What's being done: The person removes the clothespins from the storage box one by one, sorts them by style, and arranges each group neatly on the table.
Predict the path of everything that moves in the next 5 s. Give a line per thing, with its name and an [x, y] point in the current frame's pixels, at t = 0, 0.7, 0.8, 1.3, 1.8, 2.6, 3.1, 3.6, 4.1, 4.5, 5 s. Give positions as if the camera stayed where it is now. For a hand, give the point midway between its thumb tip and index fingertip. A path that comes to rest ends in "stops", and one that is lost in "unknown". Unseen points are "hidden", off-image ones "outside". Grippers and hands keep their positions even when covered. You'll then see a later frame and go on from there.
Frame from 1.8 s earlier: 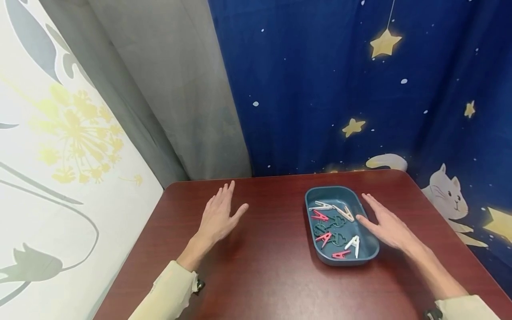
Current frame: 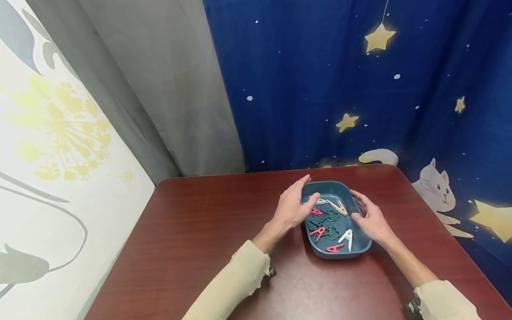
white clothespin: [346, 237] [346, 237] [346, 237] [346, 237] [346, 237] [349, 238] [350, 240] [350, 238] [349, 231] [349, 228] [347, 223]
left hand: [310, 185] [333, 203] [337, 207] [344, 222] [346, 228] [344, 237] [342, 238] [341, 233] [342, 226] [342, 222] [340, 216]

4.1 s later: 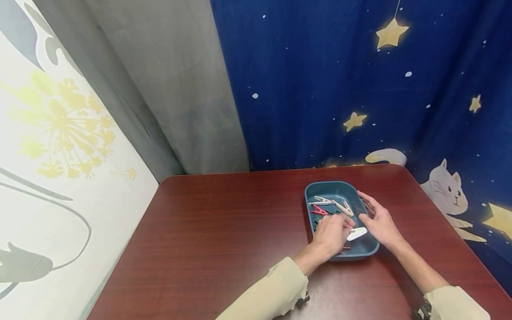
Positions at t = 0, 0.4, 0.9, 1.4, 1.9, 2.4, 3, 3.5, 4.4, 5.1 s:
white clothespin: [357, 234] [356, 231] [355, 225] [343, 215] [320, 203] [288, 196] [265, 198] [252, 203] [251, 209] [252, 209]
left hand: [349, 228] [348, 224] [347, 218] [334, 207] [309, 193] [280, 188] [256, 192] [242, 197] [240, 207] [244, 209]

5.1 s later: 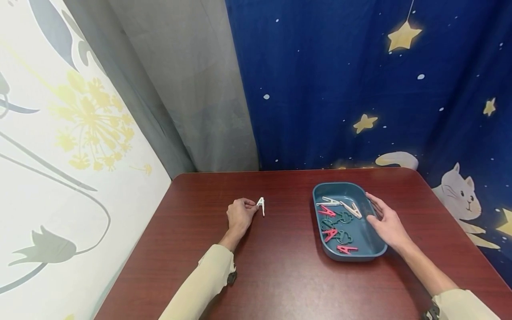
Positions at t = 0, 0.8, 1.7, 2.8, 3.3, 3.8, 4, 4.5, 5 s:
pale gray-white clothespin: [330, 202] [330, 202] [330, 202] [330, 202] [330, 202] [330, 202] [330, 202] [330, 202] [342, 202]
left hand: [253, 206] [250, 196] [270, 175] [317, 175] [332, 182] [336, 191] [335, 193] [331, 195] [336, 199]

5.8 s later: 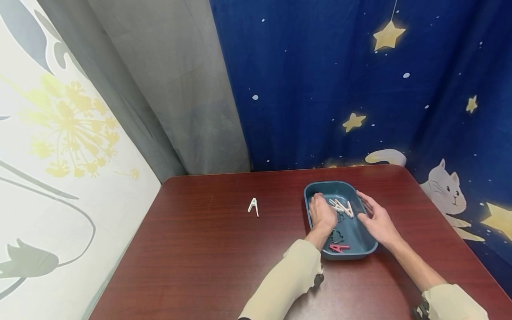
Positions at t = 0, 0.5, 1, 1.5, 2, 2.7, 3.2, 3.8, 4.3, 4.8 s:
pale gray-white clothespin: [336, 205] [340, 211] [340, 201] [343, 199] [344, 194] [344, 189] [335, 186] [287, 181] [250, 190] [239, 201]
left hand: [323, 202] [327, 206] [330, 205] [334, 199] [334, 192] [334, 188] [323, 183] [274, 178] [239, 185] [227, 198]

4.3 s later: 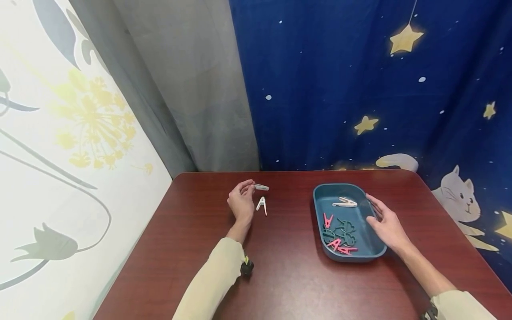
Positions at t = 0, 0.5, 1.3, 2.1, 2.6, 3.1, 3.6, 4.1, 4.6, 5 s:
pale gray-white clothespin: [261, 188] [249, 198] [247, 201] stops
left hand: [249, 183] [237, 195] [238, 206] [243, 209] [245, 211] [245, 211] [246, 211] [254, 186] [281, 170] [306, 170]

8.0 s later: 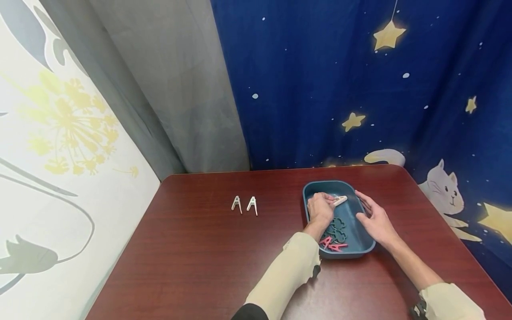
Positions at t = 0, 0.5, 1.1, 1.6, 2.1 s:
cream clothespin: [338, 200] [340, 196] [342, 190] [342, 185] [320, 175]
left hand: [330, 203] [332, 195] [332, 188] [333, 185] [309, 175]

